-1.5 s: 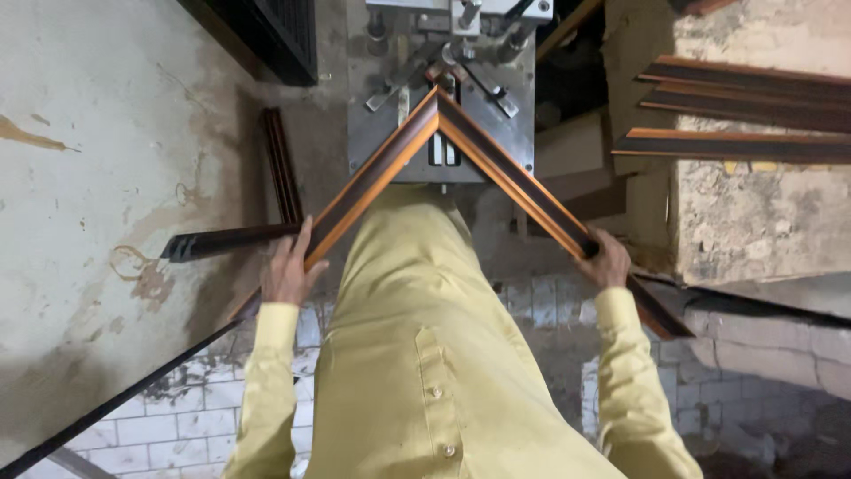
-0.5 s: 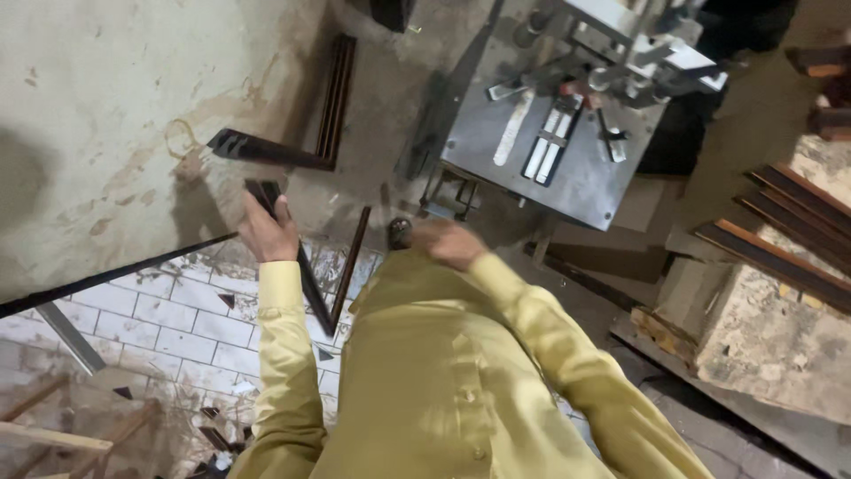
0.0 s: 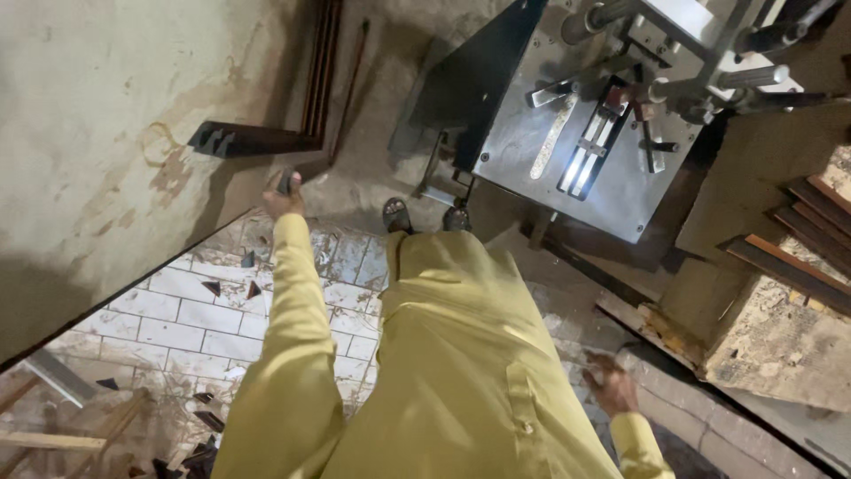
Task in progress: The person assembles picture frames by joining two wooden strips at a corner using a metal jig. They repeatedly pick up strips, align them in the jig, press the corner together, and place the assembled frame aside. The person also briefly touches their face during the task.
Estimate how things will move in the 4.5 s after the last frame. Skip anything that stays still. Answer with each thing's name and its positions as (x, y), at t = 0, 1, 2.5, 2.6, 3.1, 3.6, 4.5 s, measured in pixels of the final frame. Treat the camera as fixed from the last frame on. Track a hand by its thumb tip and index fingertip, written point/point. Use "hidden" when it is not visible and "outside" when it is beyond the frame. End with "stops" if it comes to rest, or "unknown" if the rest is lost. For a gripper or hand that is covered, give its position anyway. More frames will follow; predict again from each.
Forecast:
L-shaped joined frame corner: (327, 162) (343, 145) stops
brown and orange wooden strip: hidden hidden outside (845, 184) (607, 90) (494, 203) (428, 143)
brown and orange wooden strip: (794, 277) (794, 277) (814, 444) (822, 427) (757, 305) (751, 257) (606, 272)
left hand: (305, 157)/(288, 155) (440, 213)/(437, 195) (719, 230)/(734, 194) (705, 256)/(726, 216) (467, 211)/(513, 182) (389, 218)/(420, 184) (403, 182)/(400, 132)
right hand: (579, 366)/(583, 345) (646, 303)/(642, 291) (628, 386)/(665, 400) (669, 378)/(721, 399) (648, 326)/(736, 332) (656, 304)/(744, 297) (569, 241)/(603, 213)

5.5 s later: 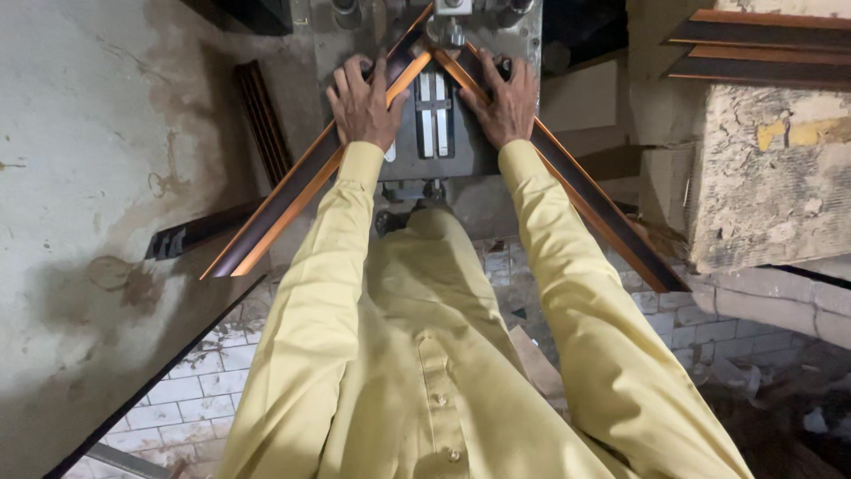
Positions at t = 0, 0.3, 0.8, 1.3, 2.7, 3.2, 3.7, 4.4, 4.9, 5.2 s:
brown and orange wooden strip: (316, 157) (317, 178) (321, 183) (321, 187) (323, 193) (322, 190) (319, 189) (321, 184) (318, 162) (328, 152)
brown and orange wooden strip: (558, 162) (558, 176) (556, 182) (552, 182) (552, 192) (554, 189) (556, 185) (555, 183) (556, 167) (555, 170)
left hand: (407, 96)/(381, 56) (405, 108)/(382, 68) (408, 120)/(385, 83) (409, 121)/(385, 85) (409, 129)/(385, 112) (407, 128)/(384, 107) (407, 119)/(386, 97) (412, 111)/(380, 80) (413, 91)/(384, 52) (356, 150)/(310, 115)
right hand: (463, 90)/(483, 47) (461, 105)/(481, 65) (464, 118)/(484, 81) (465, 124)/(484, 86) (461, 131)/(481, 93) (461, 126)/(481, 89) (458, 121)/(481, 81) (459, 113)/(487, 73) (457, 92)/(481, 53) (457, 94)/(477, 53)

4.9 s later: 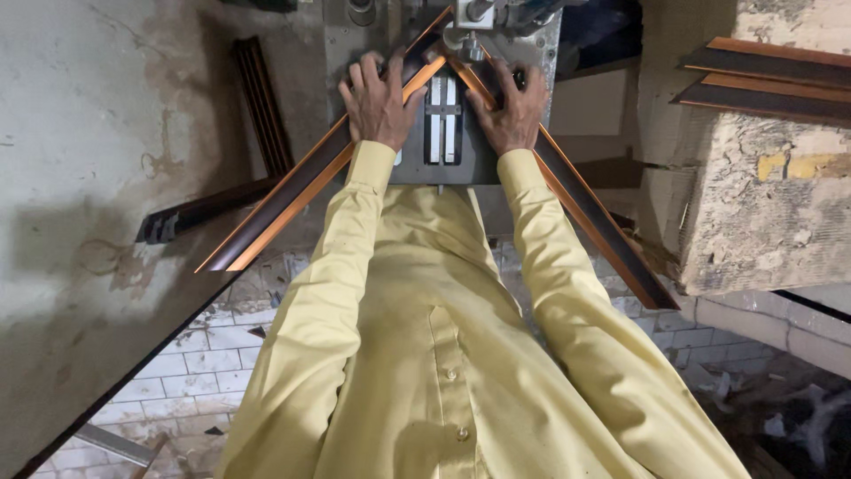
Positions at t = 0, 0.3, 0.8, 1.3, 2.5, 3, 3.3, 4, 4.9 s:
brown and orange wooden strip: (323, 157) (335, 148) (335, 152) (337, 152) (330, 154) (328, 203) (269, 231) (281, 291) (231, 202)
brown and orange wooden strip: (561, 180) (560, 182) (561, 183) (561, 188) (559, 180) (569, 200) (496, 217) (325, 256) (248, 120)
left hand: (425, 91)/(399, 49) (363, 148)/(318, 109) (360, 160)/(317, 143) (362, 167)/(315, 144) (335, 195)/(303, 139) (312, 273)/(282, 219) (333, 269)/(257, 221) (241, 253)/(216, 264) (195, 195)/(189, 211)
right hand: (469, 95)/(496, 58) (469, 96)/(493, 57) (463, 98)/(489, 63) (462, 106)/(485, 69) (511, 163)/(551, 120) (590, 246)/(615, 224) (499, 224)/(499, 200) (424, 238)/(413, 230) (587, 309)/(588, 286)

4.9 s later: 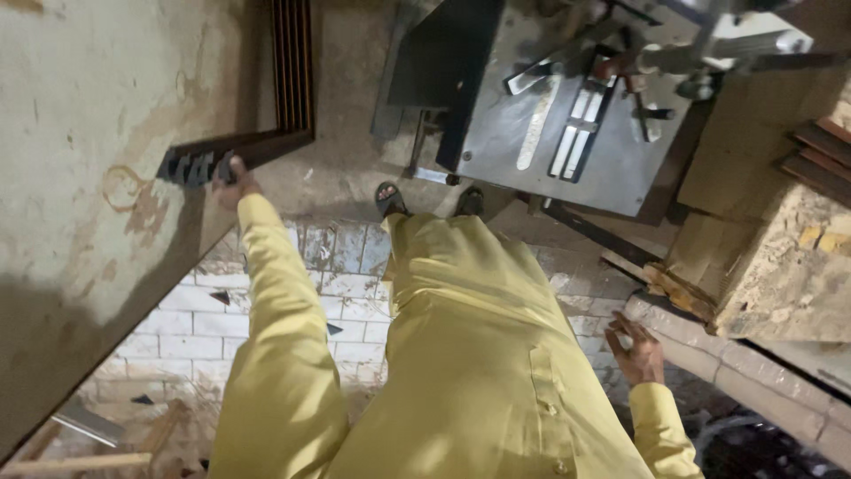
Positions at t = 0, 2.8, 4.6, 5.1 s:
left hand: (230, 135)/(212, 152) (483, 228)/(451, 208) (490, 217)/(465, 200) (513, 209)/(500, 186)

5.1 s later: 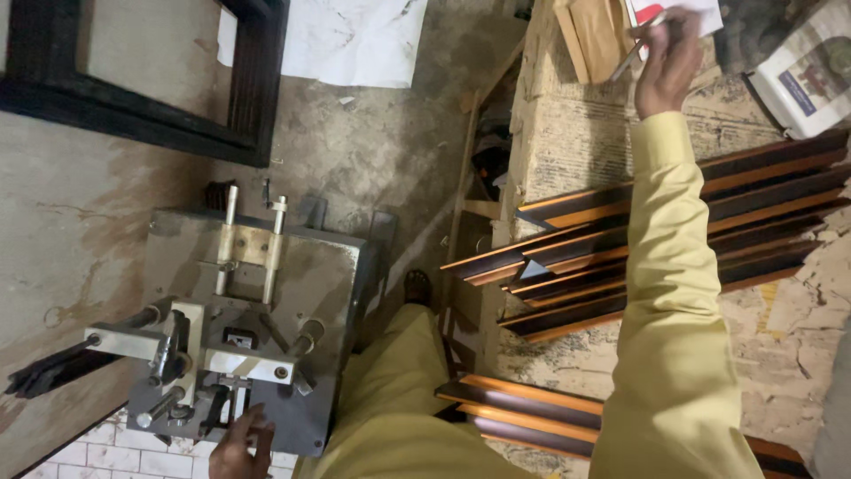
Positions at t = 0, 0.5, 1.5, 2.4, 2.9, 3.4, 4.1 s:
strip of metal V-nails: (634, 51) (350, 409) (262, 405) (234, 369) (248, 353) (271, 338) (273, 332)
left hand: (272, 424)/(262, 402) (315, 428)/(302, 405) (271, 414)/(274, 395) (240, 374)/(230, 363) (246, 367)/(236, 364) (273, 344)/(264, 343) (275, 340)/(265, 329)
right hand: (654, 16)/(656, 11) (356, 412)/(337, 395) (305, 353)/(304, 337) (271, 379)/(277, 337) (269, 403)/(274, 340) (260, 400)/(269, 365) (256, 403)/(262, 373)

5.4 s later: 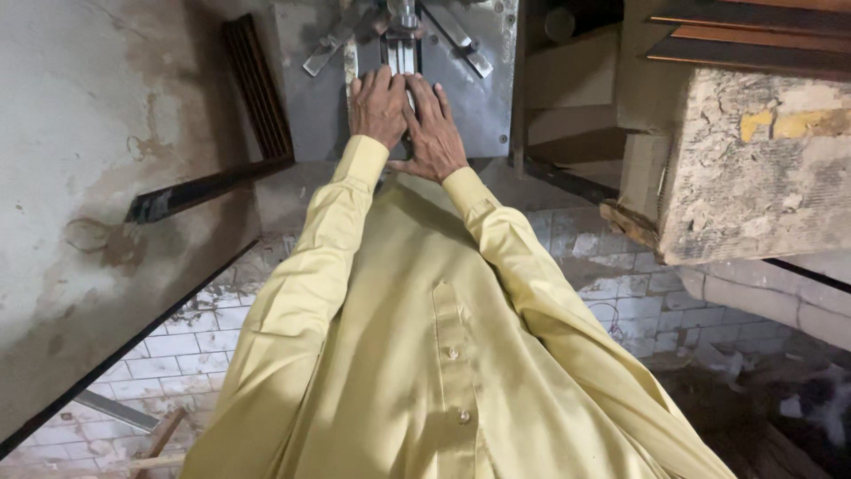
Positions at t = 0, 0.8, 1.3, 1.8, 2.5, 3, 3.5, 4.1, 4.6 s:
brown and orange wooden strip: outside outside outside outside outside outside outside outside (312, 170)
brown and orange wooden strip: (751, 56) (751, 56) (751, 56) (751, 56) (751, 56) outside outside outside (541, 161)
left hand: (406, 88)/(404, 79) (398, 123)/(402, 116) (405, 112)/(403, 100) (404, 71)/(400, 73) (403, 106)/(410, 76) (668, 2)/outside outside (505, 160)/(530, 80) (282, 221)/(271, 175)
right hand: (386, 165)/(403, 87) (402, 160)/(403, 114) (388, 159)/(403, 118) (388, 161)/(405, 122) (412, 159)/(427, 113) (678, 58)/(662, 47) (614, 165)/(614, 165) (586, 210)/(634, 210) (537, 176)/(605, 134)

